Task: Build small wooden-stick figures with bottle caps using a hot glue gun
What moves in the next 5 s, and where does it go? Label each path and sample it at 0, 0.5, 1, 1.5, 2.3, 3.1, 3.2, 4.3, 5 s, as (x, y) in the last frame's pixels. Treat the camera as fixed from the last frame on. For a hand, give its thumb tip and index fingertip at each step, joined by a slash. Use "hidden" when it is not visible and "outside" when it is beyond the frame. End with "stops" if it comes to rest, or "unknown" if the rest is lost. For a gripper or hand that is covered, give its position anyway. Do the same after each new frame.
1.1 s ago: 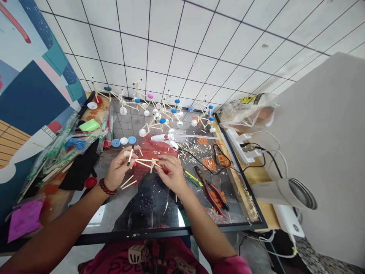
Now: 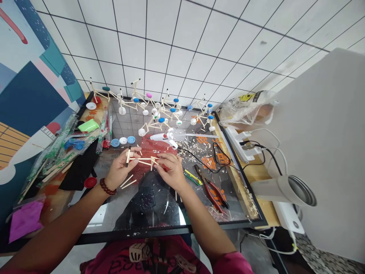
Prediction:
right hand: (156, 165)/(155, 164) (156, 165)/(156, 166) (169, 158)/(167, 156) (169, 161)/(167, 153) (168, 161)/(165, 158) (173, 152)/(175, 146) (172, 148)/(177, 140) (156, 162)/(152, 159) (156, 163)/(152, 162)

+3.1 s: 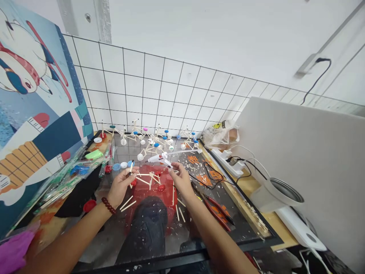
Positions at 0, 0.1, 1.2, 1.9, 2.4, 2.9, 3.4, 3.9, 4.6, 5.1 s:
right hand: (169, 168)/(171, 163) (168, 164)/(172, 159) (155, 179)/(151, 177) (155, 180)/(152, 179) (157, 180)/(152, 180) (153, 181)/(158, 180) (153, 180)/(157, 181) stops

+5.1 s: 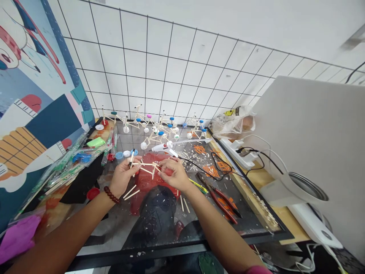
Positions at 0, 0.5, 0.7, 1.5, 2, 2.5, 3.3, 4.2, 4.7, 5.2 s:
right hand: (158, 173)/(163, 175) (159, 174)/(159, 161) (157, 174)/(157, 162) (157, 172)/(156, 165) (163, 167)/(163, 157) (167, 162)/(166, 160) (157, 172)/(159, 164) (157, 170)/(157, 170) (157, 169)/(157, 170) (156, 170)/(158, 165)

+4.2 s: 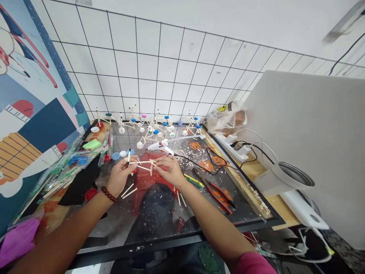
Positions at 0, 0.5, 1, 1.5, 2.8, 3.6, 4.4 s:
right hand: (154, 168)/(154, 168) (153, 167)/(154, 168) (153, 168)/(154, 163) (152, 168)/(152, 162) (159, 167)/(159, 159) (167, 157)/(169, 156) (156, 169)/(158, 166)

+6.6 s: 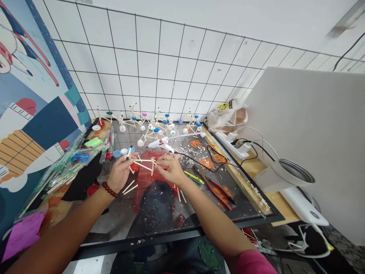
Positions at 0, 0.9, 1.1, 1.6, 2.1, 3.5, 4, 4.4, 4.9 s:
right hand: (155, 166)/(154, 167) (155, 167)/(154, 168) (155, 166)/(154, 168) (154, 166)/(155, 169) (153, 167)/(159, 167) (162, 162)/(160, 152) (153, 168)/(151, 162) (156, 168)/(153, 159) (163, 164)/(158, 160)

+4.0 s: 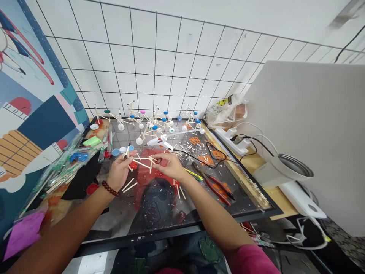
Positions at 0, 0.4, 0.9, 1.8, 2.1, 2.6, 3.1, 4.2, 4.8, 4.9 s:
white hot glue gun: (158, 141) (158, 141) (158, 141) (158, 141) (158, 141) (160, 139) (168, 148) (162, 149) stops
right hand: (152, 166)/(150, 160) (155, 165)/(152, 156) (162, 161)/(157, 157) (165, 162)/(157, 155) (170, 149)/(174, 140) (163, 142)/(165, 142) (177, 150)/(178, 149) (169, 152)/(171, 146) (171, 151)/(172, 148) (170, 153)/(172, 149)

